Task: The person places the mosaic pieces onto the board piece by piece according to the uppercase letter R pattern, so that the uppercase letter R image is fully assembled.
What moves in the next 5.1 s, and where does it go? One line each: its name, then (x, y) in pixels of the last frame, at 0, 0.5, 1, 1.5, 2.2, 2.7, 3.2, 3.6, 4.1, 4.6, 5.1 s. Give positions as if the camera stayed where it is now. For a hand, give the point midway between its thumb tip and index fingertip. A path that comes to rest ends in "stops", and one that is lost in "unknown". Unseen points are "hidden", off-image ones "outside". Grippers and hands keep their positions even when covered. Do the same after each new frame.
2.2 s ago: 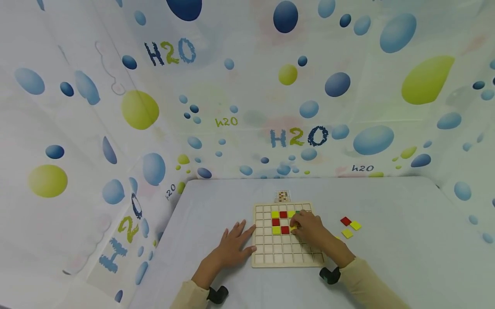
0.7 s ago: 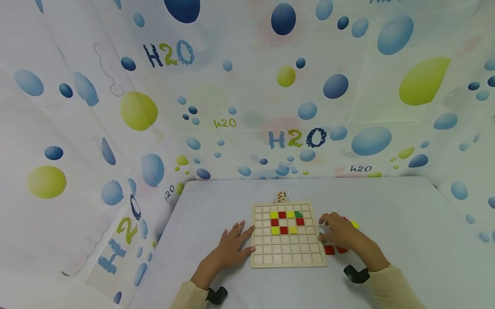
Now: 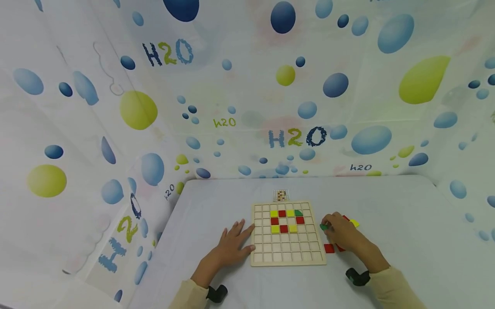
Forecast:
green quarter-circle tile: (325, 227) (328, 225) (327, 226) (327, 224) (311, 224) (302, 226) stops
red square tile: (346, 218) (346, 218) (346, 218) (346, 218) (346, 218) (346, 218) (346, 218) (342, 218) (337, 217) (333, 218) (314, 219)
right hand: (317, 230) (320, 229) (317, 228) (317, 227) (302, 225) (294, 231) (296, 230) (325, 217) (328, 218) (324, 221) (305, 220)

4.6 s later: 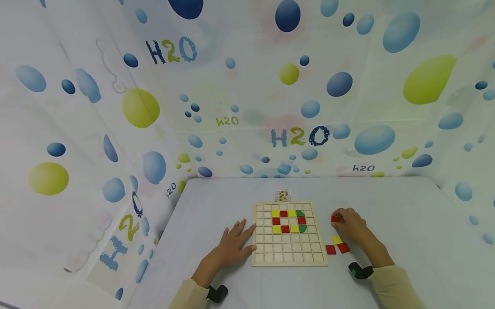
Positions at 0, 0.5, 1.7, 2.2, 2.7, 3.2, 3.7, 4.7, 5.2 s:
red square tile: (335, 219) (316, 219) (276, 237) stops
yellow square tile: (356, 225) (356, 225) (356, 225) (356, 225) (356, 225) (355, 227) (349, 222) (310, 224) (287, 241)
right hand: (326, 222) (307, 221) (269, 241) (282, 236) (343, 223) (349, 227) (342, 223) (301, 224) (280, 242)

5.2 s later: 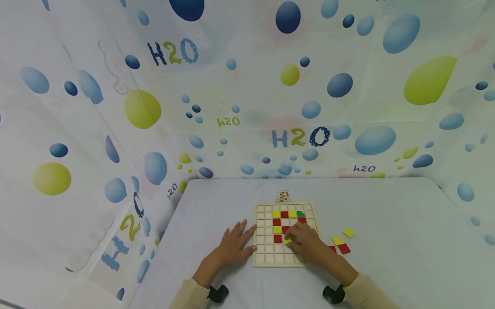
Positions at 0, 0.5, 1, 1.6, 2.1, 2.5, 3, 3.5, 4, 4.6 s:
yellow square tile: (348, 233) (348, 233) (348, 233) (349, 230) (349, 228) (340, 225) (320, 221) (287, 235) (278, 248) (278, 247)
right hand: (280, 243) (279, 242) (280, 241) (320, 224) (342, 229) (331, 226) (312, 222) (279, 236) (271, 251) (275, 250)

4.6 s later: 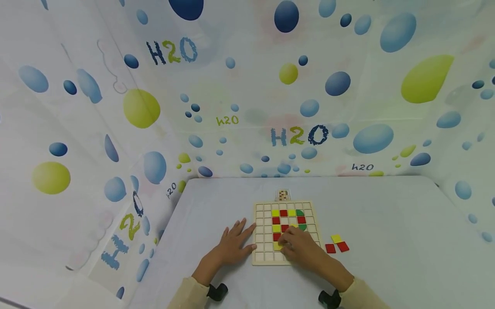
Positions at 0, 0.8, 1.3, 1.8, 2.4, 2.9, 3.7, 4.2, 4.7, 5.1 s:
red square tile: (330, 248) (330, 249) (329, 246) (305, 236) (296, 244) stops
red square tile: (343, 246) (343, 246) (343, 246) (343, 246) (343, 246) (343, 246) (345, 245) (346, 244) (351, 243) (351, 241)
right hand: (274, 248) (320, 252) (319, 248) (295, 241) (287, 248) (287, 248) (309, 242) (327, 241) (342, 244) (343, 242)

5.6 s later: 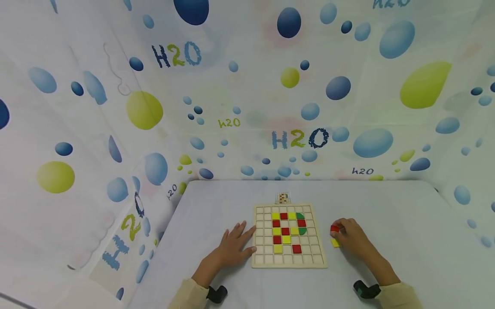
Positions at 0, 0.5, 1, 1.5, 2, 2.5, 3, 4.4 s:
red square tile: (335, 228) (293, 244) (276, 258) stops
right hand: (326, 231) (283, 246) (268, 262) (268, 262) (271, 261) (271, 262) (282, 256) (321, 251)

